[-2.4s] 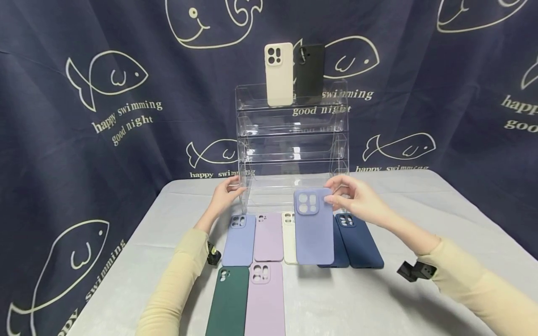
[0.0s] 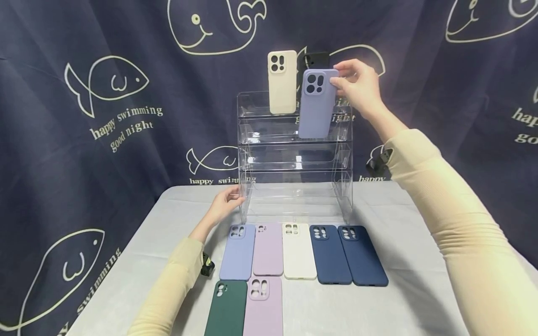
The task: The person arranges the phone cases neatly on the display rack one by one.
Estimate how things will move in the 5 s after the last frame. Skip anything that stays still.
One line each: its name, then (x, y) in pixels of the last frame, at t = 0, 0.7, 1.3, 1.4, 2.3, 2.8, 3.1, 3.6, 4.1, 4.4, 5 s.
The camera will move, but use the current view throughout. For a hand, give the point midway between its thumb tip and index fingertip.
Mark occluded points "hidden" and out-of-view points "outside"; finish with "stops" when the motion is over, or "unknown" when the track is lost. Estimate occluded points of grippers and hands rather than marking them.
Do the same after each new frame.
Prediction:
right hand: (338, 73) (333, 77) (334, 87) (335, 90) (349, 117) (354, 141) (358, 153) (360, 174) (358, 187) (357, 193) (356, 194)

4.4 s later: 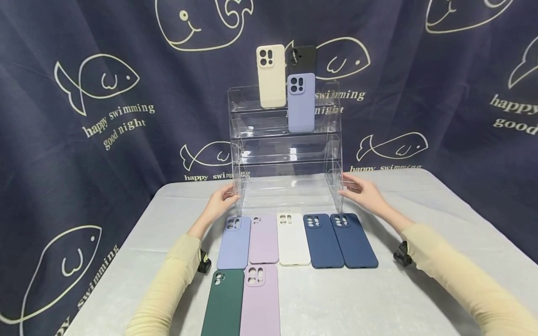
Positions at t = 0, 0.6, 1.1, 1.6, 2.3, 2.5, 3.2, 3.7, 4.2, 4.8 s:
right hand: (347, 182) (346, 184) (345, 183) (345, 184) (347, 180) (349, 177) (336, 188) (308, 208) (287, 237) (272, 268)

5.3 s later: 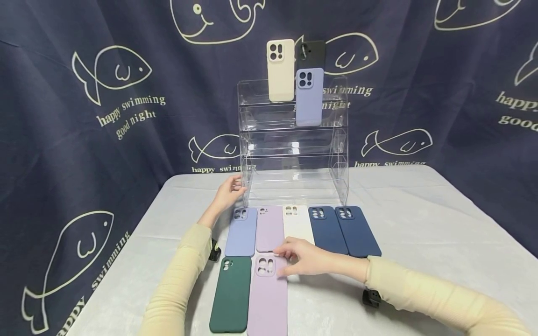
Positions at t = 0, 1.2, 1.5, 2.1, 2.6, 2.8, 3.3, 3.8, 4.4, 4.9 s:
lilac phone case with large camera cutout: (268, 292) (272, 280) (277, 273) (292, 241) (298, 203) (298, 186) (297, 148) (291, 112) (285, 90) (283, 92)
right hand: (280, 265) (291, 248) (293, 238) (306, 210) (312, 170) (314, 154) (311, 113) (309, 79) (303, 60) (299, 64)

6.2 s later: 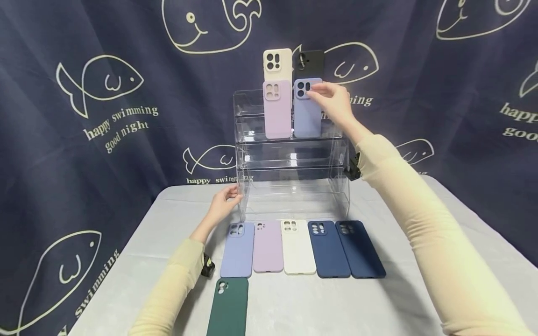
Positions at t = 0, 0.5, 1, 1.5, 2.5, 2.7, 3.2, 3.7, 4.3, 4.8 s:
left hand: (244, 191) (245, 191) (246, 192) (246, 193) (245, 193) (245, 194) (245, 196) (238, 209) (226, 243) (223, 272)
right hand: (316, 88) (336, 103) (349, 131) (355, 160) (352, 187) stops

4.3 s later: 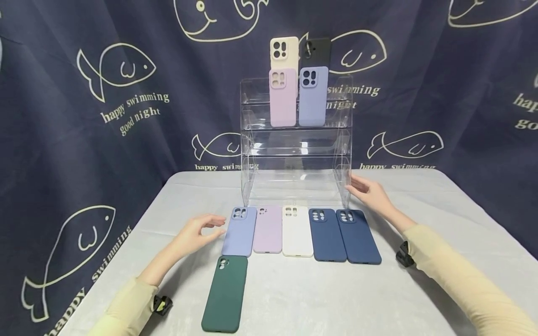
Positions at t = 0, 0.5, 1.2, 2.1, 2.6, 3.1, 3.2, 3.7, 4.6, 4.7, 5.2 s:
dark green phone case: (225, 293) (225, 293) (224, 295) (227, 292) (230, 286) (240, 270) (244, 265) (257, 247) (276, 204) (278, 197) (287, 172)
left hand: (229, 225) (225, 252) (224, 267) (228, 262) (236, 253) (243, 238) (246, 234) (257, 218) (272, 177) (274, 171) (281, 147)

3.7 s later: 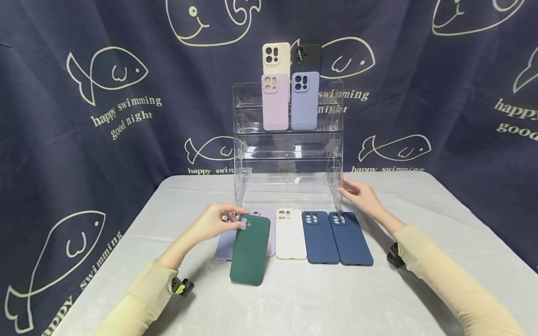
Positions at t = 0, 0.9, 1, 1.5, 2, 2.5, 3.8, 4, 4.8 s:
dark green phone case: (250, 249) (269, 206) (271, 199) (280, 175) (281, 153) (286, 129) (303, 127) stops
left hand: (250, 221) (265, 179) (267, 173) (274, 149) (275, 128) (279, 105) (301, 107) (299, 108) (287, 118)

